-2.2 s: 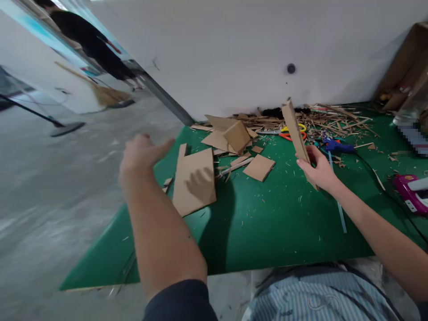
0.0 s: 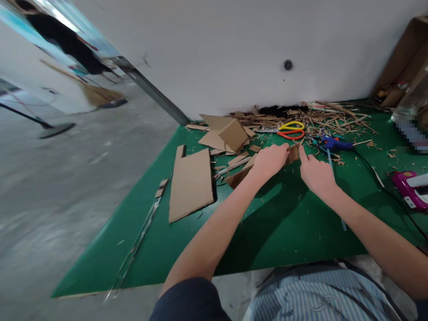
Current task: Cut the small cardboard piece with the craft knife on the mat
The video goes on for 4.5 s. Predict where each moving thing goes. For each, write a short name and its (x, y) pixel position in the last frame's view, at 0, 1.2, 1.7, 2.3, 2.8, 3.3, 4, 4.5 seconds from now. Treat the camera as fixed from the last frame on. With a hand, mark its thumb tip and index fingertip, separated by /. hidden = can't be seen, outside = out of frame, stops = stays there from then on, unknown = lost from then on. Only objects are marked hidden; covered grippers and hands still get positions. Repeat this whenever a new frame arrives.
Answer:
right hand: (306, 165)/(301, 147) (302, 160)/(293, 142) (300, 159)/(291, 140) (303, 164)/(295, 148) (304, 166)/(296, 151) (301, 163)/(295, 150) (303, 166)/(297, 155) (303, 166)/(298, 155)

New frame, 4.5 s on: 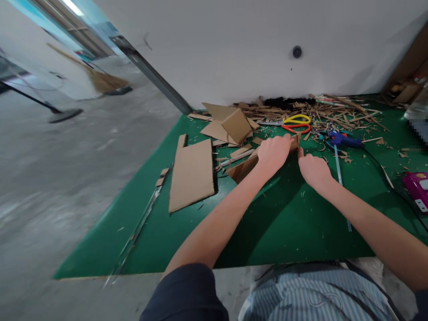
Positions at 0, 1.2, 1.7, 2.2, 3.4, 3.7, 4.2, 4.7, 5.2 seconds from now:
long rectangular cardboard piece: (255, 164) (255, 163) (254, 154) (263, 161) (253, 154) (261, 157) (273, 157) (264, 162) (271, 154)
slim craft knife: hidden hidden hidden (312, 137) (317, 134) (336, 94) (306, 117) (317, 97) (314, 121)
small cardboard offcut: hidden (298, 138) (298, 129) (297, 133) (300, 127) hidden hidden hidden hidden
left hand: (291, 142)/(285, 144) (292, 148)/(284, 143) (286, 137)/(277, 136) (292, 141)/(278, 143) (276, 123)/(275, 130) (278, 122)/(280, 128) (286, 118)/(285, 128) (285, 123)/(286, 120) (277, 127)/(287, 133)
right hand: (308, 162)/(302, 150) (307, 164)/(302, 151) (308, 162)/(301, 145) (303, 144)/(302, 144) (307, 140)/(309, 140) (328, 102)/(327, 100) (292, 129)/(295, 133) (315, 107)/(309, 103) (303, 137)/(306, 136)

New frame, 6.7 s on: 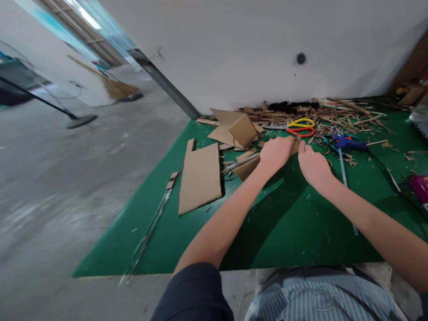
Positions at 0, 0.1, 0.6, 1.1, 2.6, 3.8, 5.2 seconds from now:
right hand: (307, 155)/(299, 142) (305, 153)/(299, 141) (306, 154)/(302, 141) (303, 146)/(299, 148) (302, 151)/(299, 146) (302, 150)/(307, 153) (304, 152)/(305, 156)

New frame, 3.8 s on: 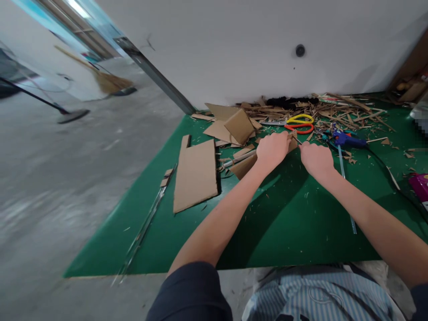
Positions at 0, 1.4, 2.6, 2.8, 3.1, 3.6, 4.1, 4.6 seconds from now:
slim craft knife: (299, 142) (298, 144) (300, 148) (299, 147) (300, 151) (300, 151) (303, 155) (315, 161)
small cardboard offcut: hidden hidden hidden hidden hidden (297, 140) (298, 141) (313, 138)
right hand: (301, 147)/(306, 151) (303, 149)/(304, 153) (307, 157)/(305, 158) (305, 156)/(303, 155) (310, 162)/(306, 164) (308, 163)/(303, 162) (313, 169)/(307, 170) (319, 168)/(320, 174)

